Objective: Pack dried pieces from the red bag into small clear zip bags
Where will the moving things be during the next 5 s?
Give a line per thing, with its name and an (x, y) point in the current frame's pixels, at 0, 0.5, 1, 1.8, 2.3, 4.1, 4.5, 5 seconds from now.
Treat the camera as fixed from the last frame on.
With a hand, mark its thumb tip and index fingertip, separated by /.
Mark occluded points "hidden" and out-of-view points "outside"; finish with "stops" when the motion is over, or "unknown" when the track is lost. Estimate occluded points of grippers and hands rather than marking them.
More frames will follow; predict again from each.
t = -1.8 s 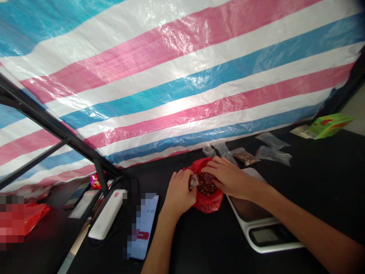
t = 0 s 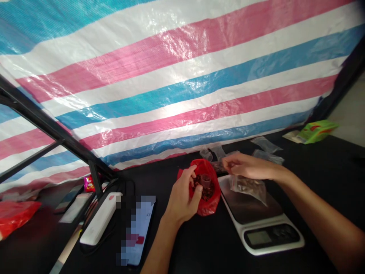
small clear zip bag of dried pieces: (249, 187) (251, 189) (251, 189) (251, 189) (248, 187) (239, 186) (243, 186) (243, 186)
left hand: (198, 185)/(197, 167) (197, 191)/(205, 192) (193, 189)/(200, 193) (193, 188)/(201, 192) (194, 189)/(202, 193) (184, 181)/(191, 182) (186, 182)/(193, 184) (193, 182)/(196, 166)
right hand: (232, 173)/(234, 174) (230, 163)/(223, 164) (237, 167)/(226, 166) (244, 190)/(233, 176) (248, 197)/(235, 180) (236, 189)/(226, 180) (225, 157)/(225, 159) (227, 153)/(225, 154)

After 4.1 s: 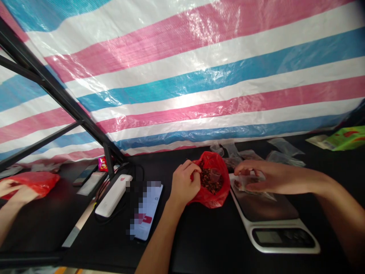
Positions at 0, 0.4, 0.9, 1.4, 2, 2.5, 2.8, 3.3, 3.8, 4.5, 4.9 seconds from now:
small clear zip bag of dried pieces: (253, 185) (257, 186) (257, 186) (257, 186) (257, 186) (257, 186) (257, 186) (257, 186) (251, 182) (222, 179) (223, 176)
left hand: (194, 173)/(201, 175) (195, 174)/(203, 177) (202, 175)/(207, 160) (202, 175)/(209, 163) (202, 175)/(210, 169) (202, 176)/(211, 174) (202, 175)/(211, 174) stops
right hand: (249, 188)/(237, 177) (240, 154)/(239, 156) (243, 151)/(240, 152) (243, 151)/(240, 153) (242, 151)/(239, 152) (242, 151)/(240, 153) (241, 152)/(239, 154) (252, 190)/(235, 167) (254, 196)/(240, 176) (219, 183)/(207, 172) (218, 179)/(207, 167)

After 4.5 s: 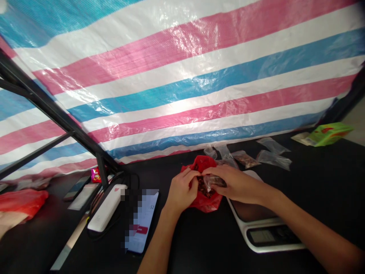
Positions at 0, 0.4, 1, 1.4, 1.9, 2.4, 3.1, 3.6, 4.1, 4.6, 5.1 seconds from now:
small clear zip bag of dried pieces: (214, 181) (216, 179) (225, 176) (247, 186) (247, 186) (244, 185) (206, 177) (207, 180) (210, 183) (209, 171) (210, 170)
left hand: (194, 177)/(203, 177) (194, 178)/(202, 176) (194, 177)/(202, 177) (195, 178)/(203, 177) (194, 178)/(202, 177) (195, 178)/(203, 178) (202, 177)/(205, 165) (197, 173)/(203, 171) (209, 179)/(211, 178) (179, 171)/(183, 163) (176, 167)/(178, 162)
right hand: (213, 186)/(200, 175) (211, 181)/(200, 170) (221, 184)/(211, 177) (235, 161)/(229, 156) (233, 159)/(230, 158) (241, 189)/(226, 176) (211, 181)/(201, 164) (211, 171)/(210, 173) (209, 174)/(211, 177) (214, 163)/(216, 168) (216, 161)/(217, 166)

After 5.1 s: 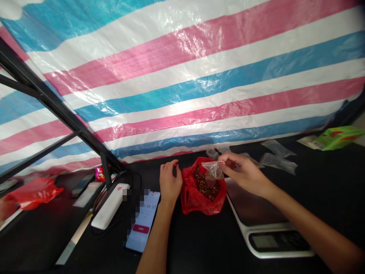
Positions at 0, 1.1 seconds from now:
small clear zip bag of dried pieces: (212, 171) (213, 184)
left hand: (178, 168)/(180, 163) (206, 179)/(207, 180)
right hand: (218, 163)/(219, 167) (212, 176)/(214, 180)

